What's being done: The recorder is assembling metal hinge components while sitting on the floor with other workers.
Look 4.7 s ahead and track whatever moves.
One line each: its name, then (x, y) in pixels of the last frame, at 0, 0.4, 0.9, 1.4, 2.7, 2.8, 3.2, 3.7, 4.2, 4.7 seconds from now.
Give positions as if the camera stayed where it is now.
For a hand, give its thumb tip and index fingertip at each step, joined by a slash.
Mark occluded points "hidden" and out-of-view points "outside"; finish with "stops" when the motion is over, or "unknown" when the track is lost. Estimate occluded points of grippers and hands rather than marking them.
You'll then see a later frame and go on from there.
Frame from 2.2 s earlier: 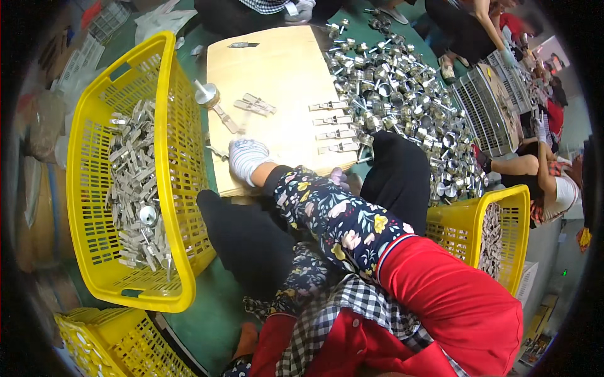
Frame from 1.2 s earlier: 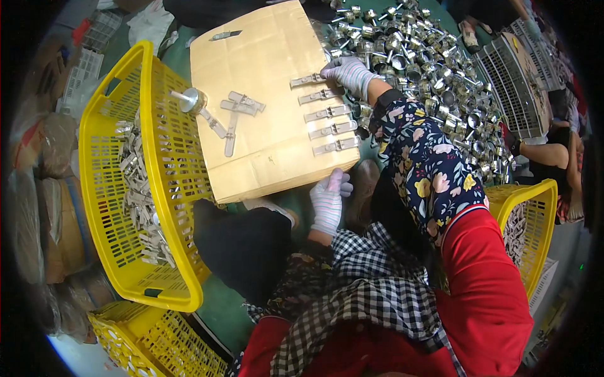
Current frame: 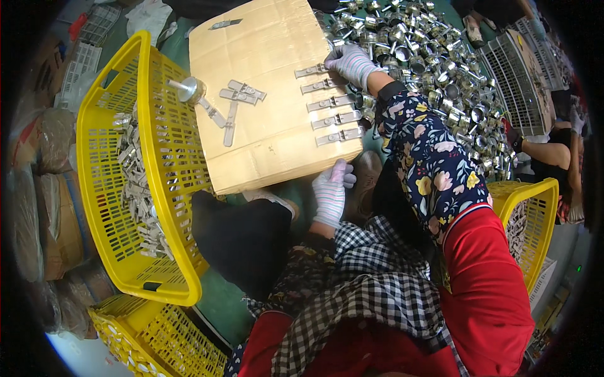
flat metal hinge clip: (230, 125) (230, 125) (230, 125) (257, 126) (309, 57) stops
left hand: (341, 161)/(349, 166) (342, 159)/(350, 166) (343, 165)/(347, 159) (355, 169)/(352, 155) (344, 165)/(351, 170) (345, 164)/(352, 170) (343, 164)/(350, 170) (341, 163)/(348, 169) (342, 159)/(348, 164) (352, 159)/(357, 166)
right hand: (327, 64)/(330, 63) (329, 64)/(333, 61) (245, 125)/(244, 116) (271, 127)/(271, 117) (318, 55)/(320, 53) (318, 55)/(321, 52) (316, 52)/(324, 51) (326, 50)/(334, 45) (334, 69)/(342, 59) (308, 26)/(309, 25)

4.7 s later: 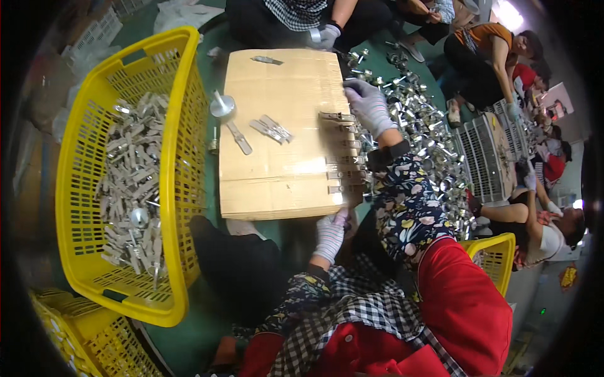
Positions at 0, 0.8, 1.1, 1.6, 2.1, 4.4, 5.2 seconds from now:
metal cup with stem: (223, 107) (223, 107) (223, 107) (223, 107) (223, 107) (223, 107) (261, 151)
left hand: (345, 211)/(346, 218) (341, 211)/(344, 217) (340, 211)/(343, 218) (340, 211)/(343, 218) (340, 212)/(343, 218) (340, 226)/(338, 221) (336, 215)/(339, 210)
right hand: (342, 93)/(341, 91) (341, 135)/(343, 132) (339, 135)/(341, 129) (339, 133)/(344, 127) (341, 133)/(346, 128) (232, 117)/(242, 87) (260, 161)/(262, 153)

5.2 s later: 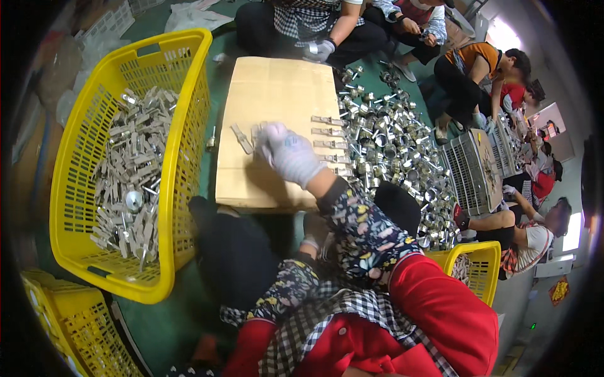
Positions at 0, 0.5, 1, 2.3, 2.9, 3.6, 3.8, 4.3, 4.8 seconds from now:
metal cup with stem: (267, 139) (299, 196) (298, 185) (330, 171) (328, 173) (326, 174) (327, 171) (335, 164) (332, 153)
left hand: (327, 215)/(331, 211) (333, 202)/(333, 200) (335, 204)/(333, 204) (335, 206)/(340, 211) (338, 183)/(342, 191) (335, 187)/(319, 168) (338, 179)/(319, 166) (335, 167)/(330, 157) (336, 143)/(321, 151)
right hand: (266, 148)/(268, 142) (313, 201)/(296, 175) (307, 196)/(300, 171) (336, 183)/(335, 158) (341, 190)/(332, 160) (335, 173)/(332, 164) (336, 163)/(333, 159) (335, 171)/(338, 142) (332, 157)/(338, 135)

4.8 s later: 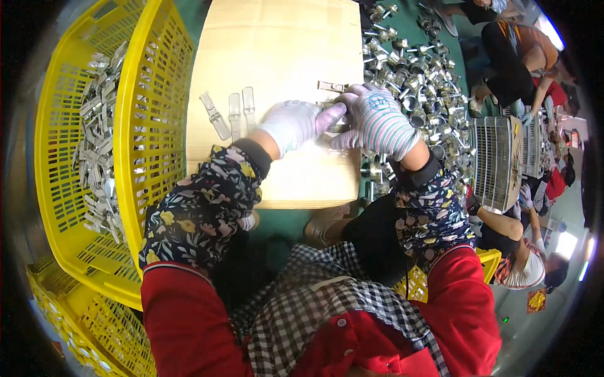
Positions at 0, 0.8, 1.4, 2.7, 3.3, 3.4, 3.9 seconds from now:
metal cup with stem: (338, 123) (338, 116) (342, 105) (334, 43) (328, 109) (328, 154) (333, 138)
left hand: (343, 119)/(322, 119) (341, 90)/(324, 115) (328, 88)/(310, 98) (335, 33)/(324, 41) (328, 90)/(317, 95) (325, 141)/(317, 136) (331, 126)/(323, 124)
right hand: (335, 142)/(348, 105) (335, 129)/(350, 93) (346, 128)/(353, 88) (341, 53)/(342, 29) (342, 125)/(345, 93) (340, 172)/(342, 135) (343, 165)/(344, 130)

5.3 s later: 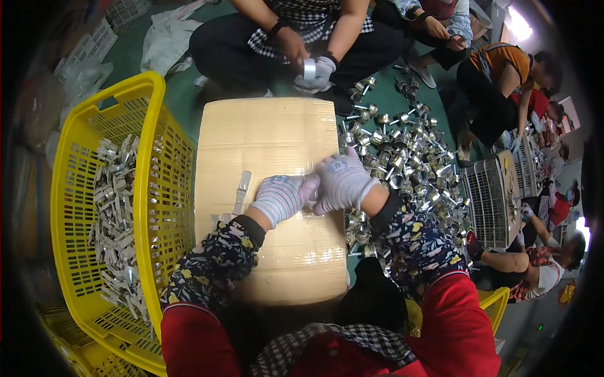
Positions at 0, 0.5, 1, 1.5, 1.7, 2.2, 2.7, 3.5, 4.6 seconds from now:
metal cup with stem: (312, 193) (310, 161) (314, 160) (308, 146) (306, 147) (303, 151) (309, 248) (312, 262) (321, 369)
left hand: (308, 182)/(303, 182) (310, 152)/(298, 158) (304, 156)/(306, 149) (303, 135)/(302, 129) (302, 134)/(300, 126) (299, 145)/(295, 136) (300, 252)/(295, 243) (294, 275)/(293, 264) (292, 373)/(310, 376)
right hand: (324, 212)/(331, 184) (317, 177)/(324, 146) (321, 174)/(329, 159) (319, 156)/(322, 130) (315, 153)/(318, 131) (312, 165)/(316, 143) (319, 257)/(323, 243) (381, 254)/(355, 217) (359, 375)/(362, 345)

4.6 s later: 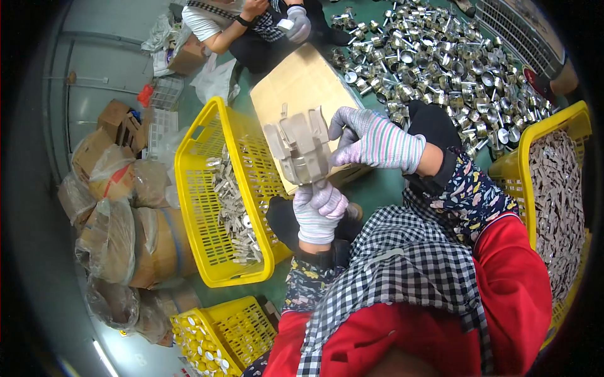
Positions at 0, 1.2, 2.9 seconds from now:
metal cup with stem: (306, 162) (332, 170) (334, 164)
left hand: (300, 183)/(317, 188) (294, 194)/(312, 153) (314, 190)/(327, 161)
right hand: (337, 162)/(337, 138) (325, 204)/(310, 147) (334, 185)/(321, 144)

